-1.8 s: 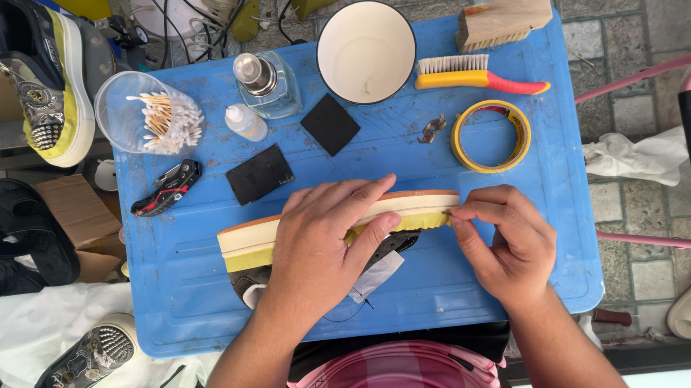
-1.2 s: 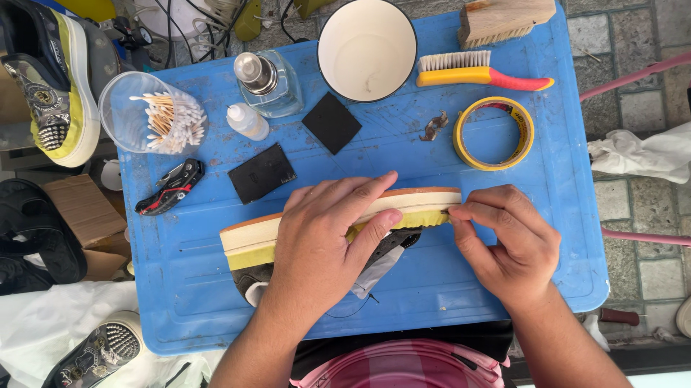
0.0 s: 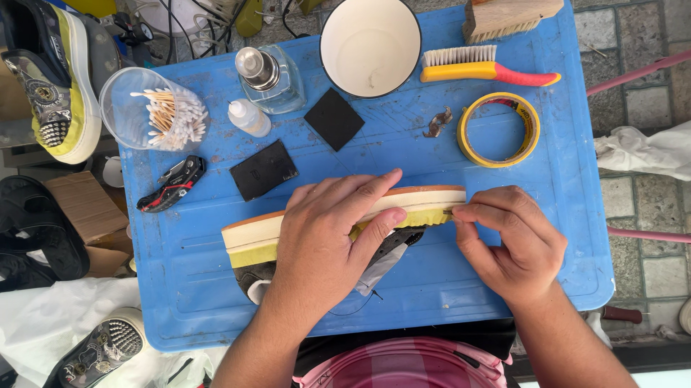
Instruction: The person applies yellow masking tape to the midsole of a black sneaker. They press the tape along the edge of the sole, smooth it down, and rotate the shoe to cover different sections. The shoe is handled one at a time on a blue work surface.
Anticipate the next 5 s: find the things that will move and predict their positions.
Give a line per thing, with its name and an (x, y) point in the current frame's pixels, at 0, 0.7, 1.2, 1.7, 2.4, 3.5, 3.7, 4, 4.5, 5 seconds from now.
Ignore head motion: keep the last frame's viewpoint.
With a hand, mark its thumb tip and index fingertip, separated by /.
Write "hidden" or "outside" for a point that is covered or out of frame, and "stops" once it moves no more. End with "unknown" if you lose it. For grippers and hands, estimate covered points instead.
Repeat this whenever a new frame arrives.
small dark piece of sandpaper: (449, 212) (453, 210) (462, 204) (458, 204) (463, 205) (443, 210) (443, 209) (442, 210) (463, 205) (460, 202)

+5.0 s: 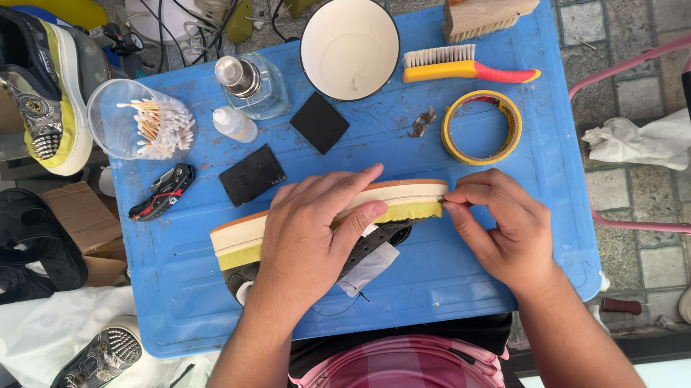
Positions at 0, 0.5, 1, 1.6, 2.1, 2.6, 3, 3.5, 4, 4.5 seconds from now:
small dark piece of sandpaper: (443, 199) (444, 196) (444, 196) (446, 195) (444, 193) (446, 191) (443, 193) (439, 192) (455, 187) (447, 188)
left hand: (384, 208)/(376, 170) (382, 202)/(375, 163) (381, 199)/(375, 163) (381, 199)/(378, 164) (379, 197)/(376, 162) (378, 196)/(375, 164) (379, 196)/(377, 164) (379, 196)/(376, 162) (377, 192)/(373, 163) (379, 183)/(374, 152)
right hand: (449, 203)/(457, 196) (451, 202)/(458, 194) (450, 200)/(457, 193) (452, 200)/(457, 194) (449, 197)/(458, 192) (452, 198)/(458, 190) (448, 195)/(457, 190) (444, 195)/(454, 188) (459, 191)/(464, 184) (451, 198)/(456, 188)

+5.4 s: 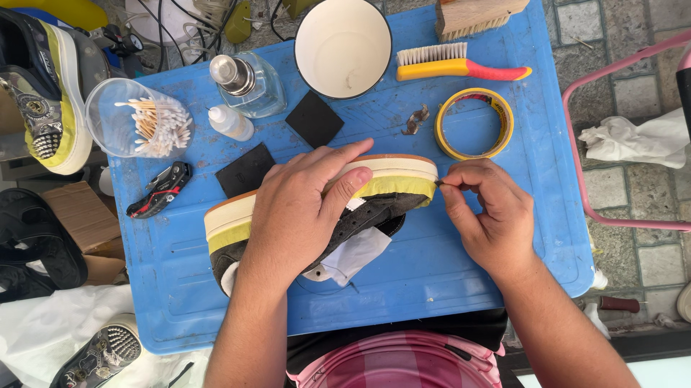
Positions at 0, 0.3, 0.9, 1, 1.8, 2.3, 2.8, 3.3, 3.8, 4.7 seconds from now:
black sneaker with white stripes and yellow tape: (317, 221) (318, 221) (316, 222) (317, 222) (316, 223) (310, 247) (329, 342) (362, 350) (359, 350) (360, 357)
small dark piece of sandpaper: (438, 182) (439, 182) (437, 182) (441, 182) (440, 182) (466, 183) (479, 208) (403, 236) (401, 249) (417, 259)
left hand: (369, 174)/(368, 145) (368, 172)/(367, 146) (369, 172)/(370, 146) (368, 171)/(369, 144) (369, 174)/(368, 147) (405, 250)/(437, 178) (380, 288)/(375, 183) (401, 300)/(384, 231) (400, 301)/(388, 231) (405, 315)/(391, 240)
right hand: (445, 185)/(451, 178) (445, 185)/(451, 178) (443, 186)/(449, 179) (445, 186)/(451, 180) (444, 187)/(450, 181) (472, 185)/(474, 181) (491, 213)/(488, 199) (424, 248)/(411, 231) (421, 256)/(412, 243) (434, 265)/(425, 252)

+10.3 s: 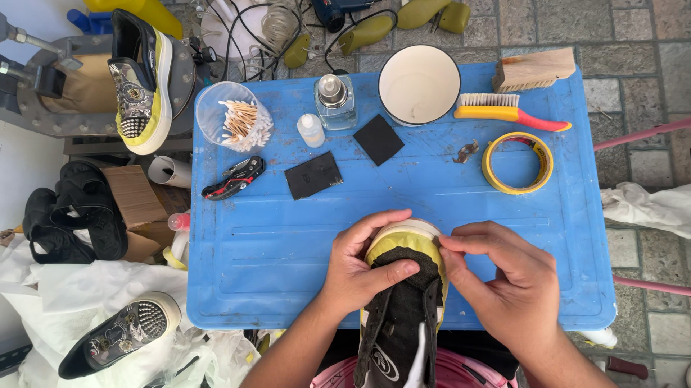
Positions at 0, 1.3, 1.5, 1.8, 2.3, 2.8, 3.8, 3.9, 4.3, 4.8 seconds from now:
black sneaker with white stripes and yellow tape: (402, 309) (402, 307) (403, 307) (401, 307) (396, 306) (391, 303) (389, 303) (391, 300) (403, 251) (455, 237)
small dark piece of sandpaper: (437, 240) (439, 240) (438, 237) (442, 244) (433, 245) (426, 239) (436, 246) (451, 238) (432, 240) (408, 243)
left hand: (415, 267)/(407, 214) (414, 268)/(404, 213) (416, 268)/(407, 212) (414, 265)/(405, 213) (401, 263)/(394, 212) (395, 253)/(391, 207) (390, 251)/(384, 206) (379, 245)/(371, 201) (313, 239)/(290, 206) (375, 248)/(361, 207)
right hand: (448, 256)/(446, 237) (449, 252)/(447, 237) (447, 249)/(448, 236) (449, 257)/(452, 242) (445, 254)/(442, 239) (433, 248)/(434, 235) (444, 258)/(447, 230) (459, 246)/(460, 213) (517, 242)/(504, 238) (580, 194)/(576, 193)

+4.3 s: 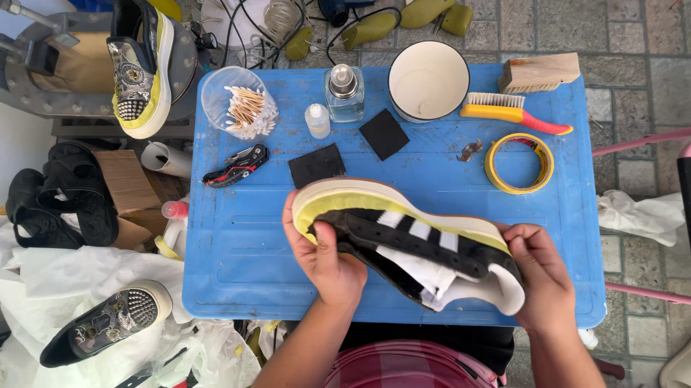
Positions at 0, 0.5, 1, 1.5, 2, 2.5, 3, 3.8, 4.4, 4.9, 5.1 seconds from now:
black sneaker with white stripes and yellow tape: (408, 244) (461, 231) (455, 236) (452, 232) (457, 232) stops
small dark piece of sandpaper: (440, 233) (416, 235) (391, 237) (392, 233) (406, 237) (427, 236) (394, 242) (407, 233) (420, 233) (413, 235) (410, 232)
left hand: (321, 227)/(297, 194) (382, 240)/(369, 198) (388, 244)/(379, 203) (386, 247)/(382, 204) (391, 256)/(388, 212) (393, 255)/(392, 213) (394, 253)/(389, 208) (396, 254)/(389, 203) (389, 254)/(387, 205) stops
right hand: (517, 239)/(505, 235) (584, 193)/(579, 192) (407, 236)/(403, 224) (414, 254)/(402, 230) (423, 257)/(418, 230) (445, 249)/(440, 228) (413, 257)/(406, 233) (423, 252)/(416, 226) (438, 248)/(432, 226) (425, 242)/(425, 224) (425, 246)/(421, 223)

